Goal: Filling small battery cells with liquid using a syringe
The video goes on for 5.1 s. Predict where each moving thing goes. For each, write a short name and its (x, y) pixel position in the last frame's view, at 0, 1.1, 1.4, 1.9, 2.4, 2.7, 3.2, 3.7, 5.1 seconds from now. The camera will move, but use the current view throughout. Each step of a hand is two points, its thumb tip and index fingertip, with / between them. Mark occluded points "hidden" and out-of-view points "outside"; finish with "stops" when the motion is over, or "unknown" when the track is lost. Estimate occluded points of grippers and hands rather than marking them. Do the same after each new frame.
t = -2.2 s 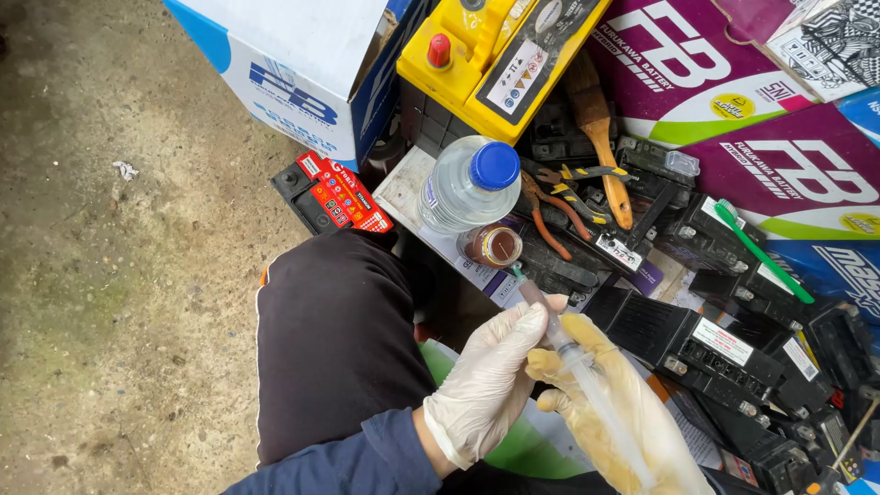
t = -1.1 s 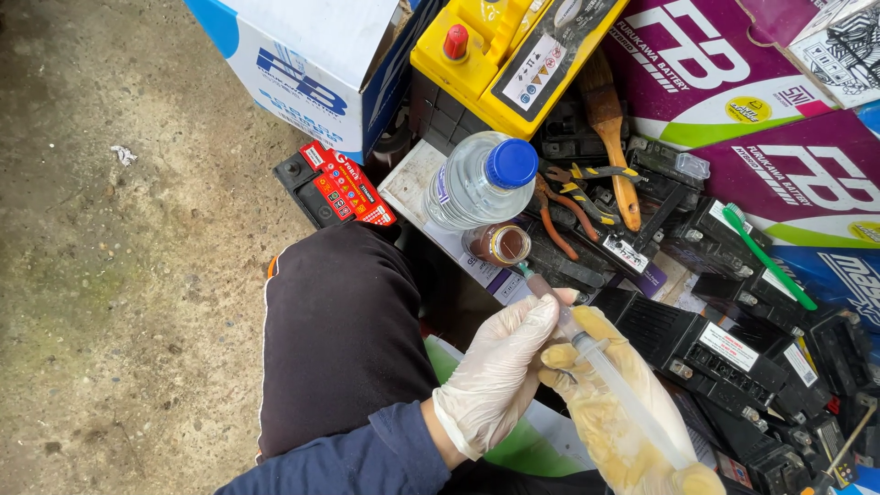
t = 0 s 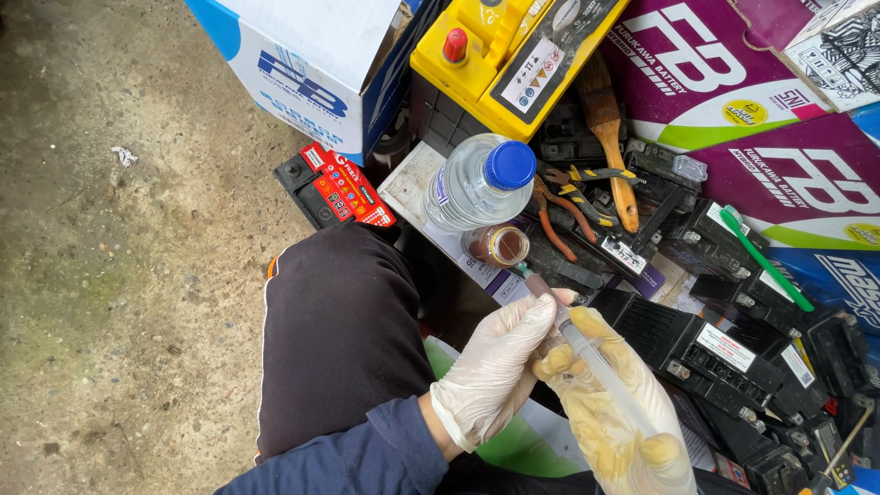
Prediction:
clear plastic syringe: (579, 344) (580, 340) (583, 345) (580, 343) (576, 335) (574, 333) (571, 331) stops
right hand: (668, 443)/(582, 316) (663, 432)/(581, 315) (676, 441)/(563, 296) (664, 433)/(581, 318) (658, 412)/(584, 314) (653, 403)/(581, 314) (636, 399)/(575, 315) (624, 391)/(576, 316) (638, 375)/(583, 305)

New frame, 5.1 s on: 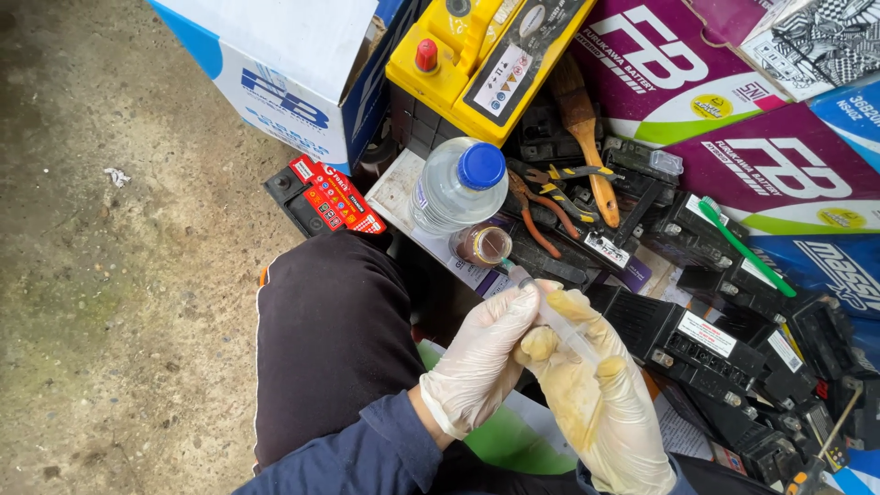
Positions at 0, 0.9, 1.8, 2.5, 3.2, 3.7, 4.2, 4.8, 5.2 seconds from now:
clear plastic syringe: (551, 316) (547, 306) (580, 316) outside outside outside (876, 414) outside outside
left hand: (531, 290)/(562, 294) (537, 291)/(564, 294) (562, 298)/(590, 297) outside (878, 360)/(877, 356) (865, 385)/(879, 375) (840, 422)/(869, 403) (838, 414)/(866, 400) (843, 414)/(873, 400)
right hand: (611, 360)/(559, 298) (607, 338)/(563, 317) (596, 359)/(625, 307) outside outside outside outside outside outside

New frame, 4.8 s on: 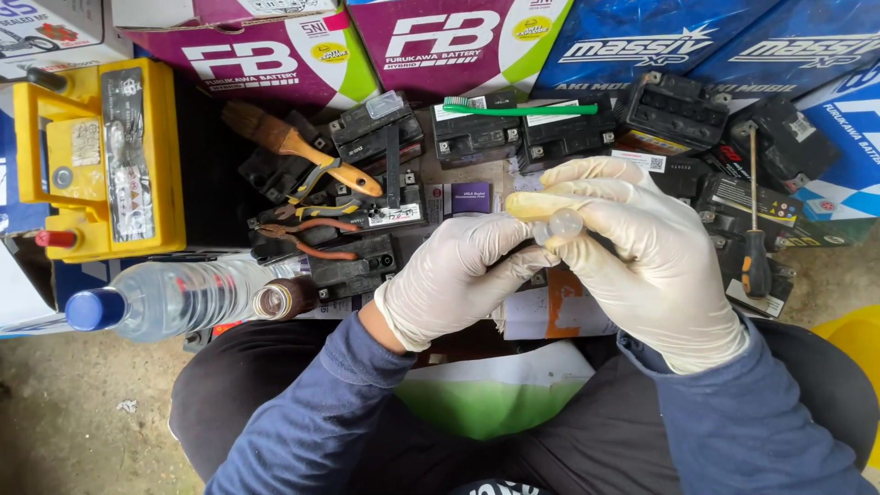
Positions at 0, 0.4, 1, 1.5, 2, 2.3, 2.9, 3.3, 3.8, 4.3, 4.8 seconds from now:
clear plastic syringe: (547, 231) (544, 234) (544, 206) (548, 203) (547, 205) (550, 202) (554, 201) (551, 203) (554, 204) (558, 204) (570, 199)
left hand: (548, 261)/(565, 228) (544, 261)/(560, 228) (547, 247)/(555, 215) (550, 244)/(560, 207) (535, 224)/(553, 227) (535, 193)/(577, 175) (548, 189)/(567, 229) (540, 192)/(582, 170) (542, 194)/(574, 163) (543, 189)/(562, 207) (561, 193)/(563, 225)
right hand: (552, 228)/(522, 201) (551, 245)/(520, 206) (559, 194)/(517, 184) (557, 191)/(528, 175) (555, 184)/(527, 172) (556, 182)/(521, 156) (563, 174)/(528, 162) (556, 169)/(523, 149) (558, 172)/(520, 142) (565, 169)/(526, 167) (580, 167)/(540, 155)

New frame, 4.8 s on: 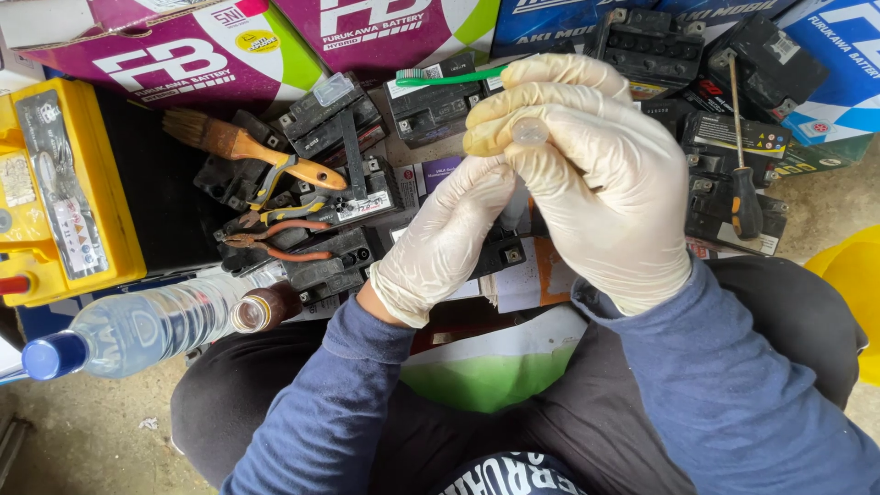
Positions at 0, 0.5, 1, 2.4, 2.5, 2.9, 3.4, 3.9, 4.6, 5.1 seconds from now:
left hand: (512, 172)/(522, 205) (503, 179)/(534, 136) (503, 169)/(511, 208) (513, 205)/(540, 147) (513, 203)/(540, 152) (513, 206)/(538, 165) (513, 209)/(531, 162) (514, 208)/(546, 198) (515, 208)/(548, 197) (514, 206)/(542, 212)
right hand: (513, 148)/(480, 135) (512, 144)/(474, 134) (503, 154)/(465, 136) (537, 171)/(488, 158) (538, 165)/(486, 159) (542, 160)/(492, 152) (540, 156)/(487, 155) (548, 145)/(489, 137) (541, 126)/(493, 121) (540, 118)/(490, 111)

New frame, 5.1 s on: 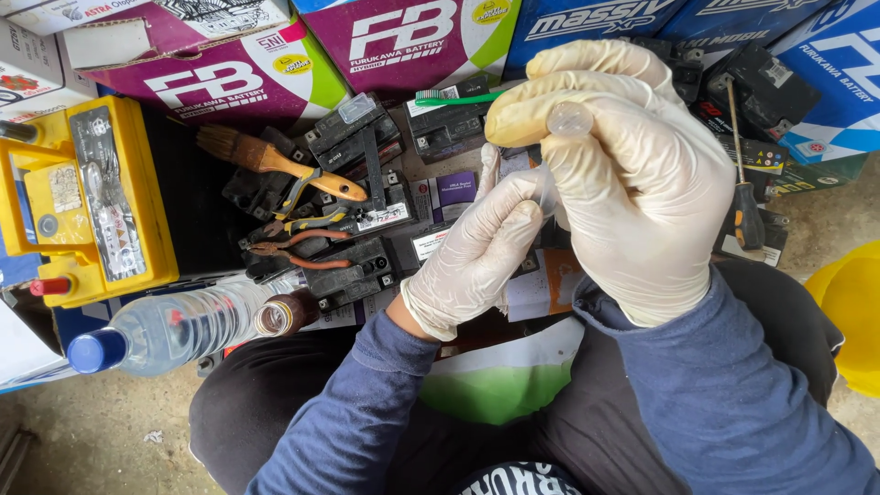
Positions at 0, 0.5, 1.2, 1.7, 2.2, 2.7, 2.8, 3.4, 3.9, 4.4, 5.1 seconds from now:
clear plastic syringe: (549, 182) (547, 186) (547, 199) (520, 195) (450, 407) (286, 478) (338, 435) (336, 411) (290, 428) (294, 418) (289, 411)
left hand: (533, 211)/(556, 217) (534, 213)/(554, 218) (528, 228)/(553, 197) (509, 237)/(565, 236) (370, 457)/(411, 421) (267, 472)/(260, 441) (278, 434)/(286, 400) (284, 391)/(315, 355) (284, 383)/(311, 353) stops
right hand: (568, 125)/(516, 123) (566, 129)/(517, 127) (555, 176)/(503, 150) (607, 236)/(582, 85) (499, 335)/(404, 328) outside/(296, 431) outside/(330, 412) (348, 412)/(322, 399) outside/(277, 417) outside/(282, 405) outside/(273, 399)

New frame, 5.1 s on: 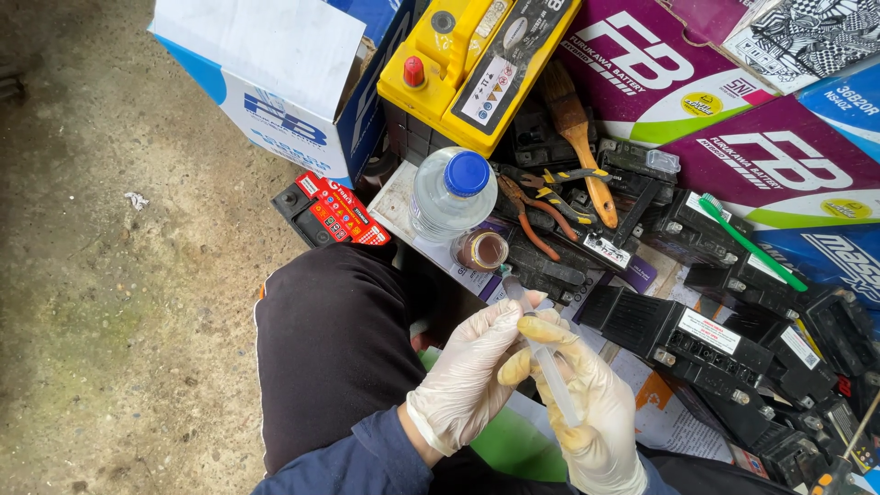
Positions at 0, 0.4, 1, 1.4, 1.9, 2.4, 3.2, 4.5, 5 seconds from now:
clear plastic syringe: (539, 346) (544, 348) (539, 343) (536, 336) (542, 336) (545, 331) (543, 321) (545, 327) (547, 332)
right hand: (579, 436)/(525, 324) (605, 430)/(524, 304) (584, 417)/(522, 314) (578, 407)/(523, 311) (585, 402)/(524, 313) (601, 398)/(530, 291) (589, 373)/(539, 302) (595, 380)/(535, 307) (600, 399)/(534, 310)

